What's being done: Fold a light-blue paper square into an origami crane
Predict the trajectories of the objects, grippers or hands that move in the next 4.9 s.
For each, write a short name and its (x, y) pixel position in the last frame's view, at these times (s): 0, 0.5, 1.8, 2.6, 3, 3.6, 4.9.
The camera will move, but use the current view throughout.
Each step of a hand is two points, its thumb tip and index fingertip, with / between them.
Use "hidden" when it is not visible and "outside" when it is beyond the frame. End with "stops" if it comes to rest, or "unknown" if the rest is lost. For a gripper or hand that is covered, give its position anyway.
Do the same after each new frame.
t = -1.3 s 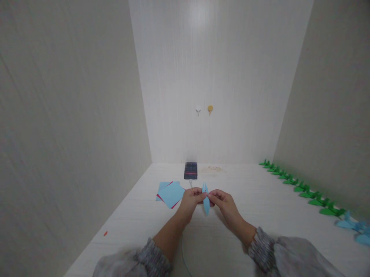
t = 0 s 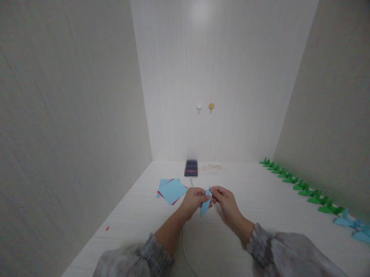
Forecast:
light-blue origami crane: (206, 202) (206, 207) (206, 206) (207, 203) (209, 203) (206, 198) (211, 197)
right hand: (212, 188)/(210, 194) (208, 195)/(207, 197) (210, 194)/(209, 198) (210, 195)/(212, 199) (211, 192)/(211, 195) (209, 194)/(208, 198) (212, 194)/(210, 195)

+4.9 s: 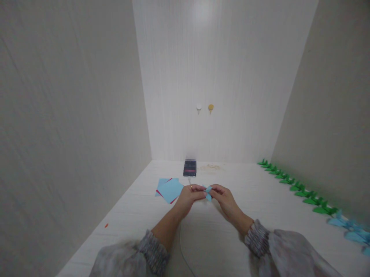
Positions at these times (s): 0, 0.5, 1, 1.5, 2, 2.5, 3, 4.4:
light-blue origami crane: (208, 193) (206, 192) (206, 196) (207, 199) (206, 198) (205, 200) (207, 203) (205, 199)
left hand: (206, 194)/(205, 189) (205, 189)/(205, 191) (207, 191)/(205, 193) (207, 190)/(202, 184) (205, 189)/(202, 193) (206, 189)/(207, 188) (206, 188)/(202, 194) (202, 183)/(202, 196)
right hand: (209, 190)/(207, 192) (208, 191)/(208, 193) (208, 192)/(209, 196) (207, 193)/(210, 191) (207, 194)/(207, 190) (207, 196)/(208, 191) (204, 196)/(206, 197) (204, 199)/(207, 202)

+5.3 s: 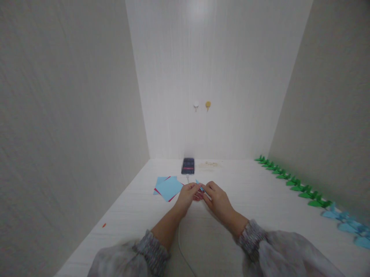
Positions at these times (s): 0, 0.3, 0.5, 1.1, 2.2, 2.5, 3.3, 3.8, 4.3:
light-blue origami crane: (201, 188) (200, 192) (198, 194) (202, 190) (203, 187) (205, 191) (206, 196) stops
left hand: (201, 184)/(202, 191) (197, 184)/(199, 188) (199, 187)/(199, 187) (203, 195)/(201, 189) (205, 193)/(199, 187) (207, 195)/(202, 189) (209, 202)/(202, 190) stops
right hand: (202, 193)/(198, 188) (205, 193)/(197, 187) (204, 197)/(197, 191) (205, 193)/(204, 192) (206, 192)/(208, 191) (206, 191)/(206, 193) (206, 190)/(207, 194) (209, 186)/(207, 192) (207, 189)/(207, 196)

